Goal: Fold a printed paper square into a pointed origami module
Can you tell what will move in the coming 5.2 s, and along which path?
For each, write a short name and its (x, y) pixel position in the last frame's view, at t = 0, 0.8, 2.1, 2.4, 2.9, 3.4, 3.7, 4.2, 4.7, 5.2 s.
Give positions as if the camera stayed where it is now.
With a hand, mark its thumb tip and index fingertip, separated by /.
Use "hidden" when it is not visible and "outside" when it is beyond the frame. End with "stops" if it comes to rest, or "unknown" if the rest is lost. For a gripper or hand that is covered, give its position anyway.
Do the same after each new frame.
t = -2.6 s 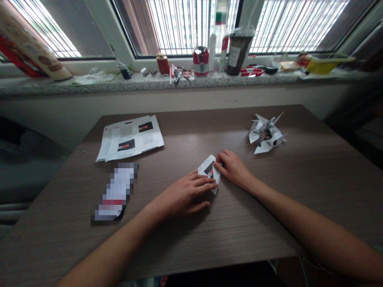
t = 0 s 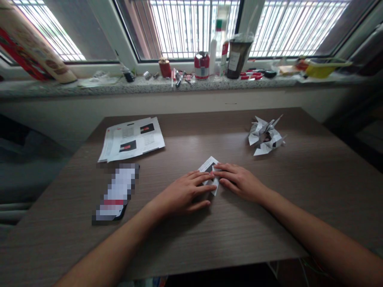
folded printed paper square: (209, 173) (210, 173) (208, 170) (207, 169) (208, 170) (207, 171) (206, 174) (204, 184) (210, 185) (214, 188)
left hand: (209, 204)/(219, 189) (210, 208)/(221, 189) (210, 205)/(219, 187) (209, 208)/(219, 191) (210, 208)/(220, 190) (211, 196)/(220, 183) (206, 181)/(213, 174) (203, 177)/(205, 169) (205, 175)/(203, 173) (210, 176)/(208, 175)
right hand: (222, 182)/(213, 174) (228, 194)/(215, 180) (226, 184)/(215, 170) (226, 188)/(215, 174) (228, 191)/(215, 178) (222, 183)/(216, 173) (222, 182)/(216, 174) (224, 183)/(215, 177) (221, 180)/(217, 176) (222, 177)/(219, 175)

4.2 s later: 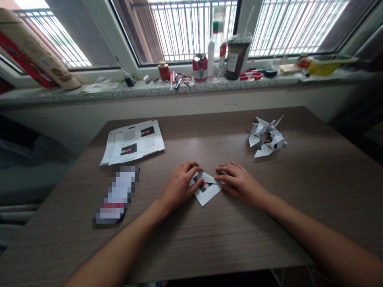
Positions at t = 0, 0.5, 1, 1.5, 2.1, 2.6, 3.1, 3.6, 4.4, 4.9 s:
folded printed paper square: (204, 187) (209, 188) (213, 191) (214, 192) (216, 194) (216, 195) (216, 198) (211, 193) (213, 181) (215, 179)
left hand: (202, 180)/(204, 172) (204, 178)/(202, 176) (208, 179)/(207, 178) (209, 179)/(207, 180) (211, 181)/(210, 182) (211, 179)/(209, 185) (212, 181)/(212, 185) (209, 178)/(209, 182) (202, 178)/(205, 170) (211, 197)/(219, 181)
right hand: (223, 185)/(215, 180) (221, 183)/(217, 178) (221, 180)/(218, 178) (219, 181)/(216, 179) (218, 181)/(218, 183) (219, 181)/(219, 184) (217, 185)/(216, 187) (219, 181)/(218, 184) (226, 172)/(226, 175) (228, 172)/(223, 171)

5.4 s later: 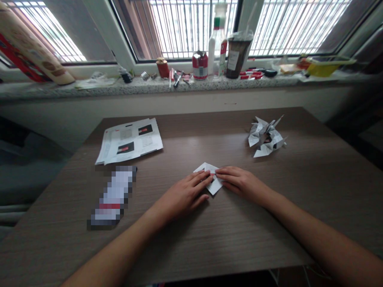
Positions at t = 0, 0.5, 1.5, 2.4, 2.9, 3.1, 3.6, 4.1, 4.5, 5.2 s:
left hand: (208, 198)/(216, 178) (210, 196)/(212, 188) (201, 178)/(199, 181) (200, 173)/(198, 175) (207, 188)/(212, 176) (208, 190)/(213, 176) (208, 191)/(213, 175) (206, 192)/(212, 176) (208, 196)/(212, 176) (210, 196)/(212, 175)
right hand: (223, 185)/(213, 179) (223, 188)/(214, 179) (222, 191)/(210, 182) (218, 197)/(207, 188) (220, 195)/(209, 183) (221, 192)/(211, 182) (221, 188)/(210, 175) (221, 190)/(211, 176) (221, 188)/(211, 176) (221, 188)/(211, 172)

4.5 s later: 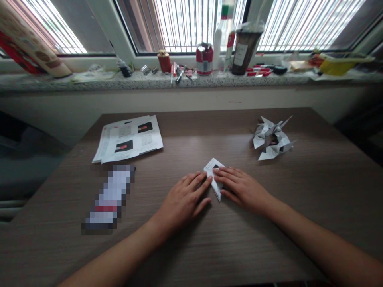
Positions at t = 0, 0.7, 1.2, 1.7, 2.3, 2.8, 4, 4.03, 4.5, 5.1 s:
left hand: (210, 200)/(214, 179) (211, 200)/(214, 178) (210, 201)/(214, 178) (209, 211)/(220, 193) (209, 218)/(222, 202) (210, 220)/(221, 198) (206, 207)/(214, 184) stops

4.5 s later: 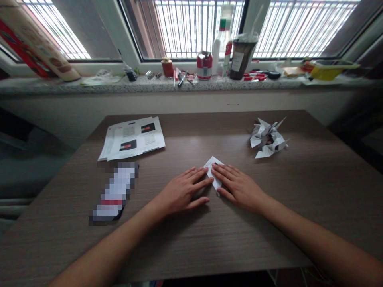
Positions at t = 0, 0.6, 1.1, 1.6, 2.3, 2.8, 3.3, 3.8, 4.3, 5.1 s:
right hand: (217, 190)/(211, 170) (218, 190)/(211, 171) (218, 194)/(210, 173) (218, 195)/(209, 173) (219, 180)/(211, 163) (215, 174)/(206, 158) (220, 169)/(216, 157) (221, 171)/(216, 161) (220, 173)/(218, 163) (221, 171)/(219, 172)

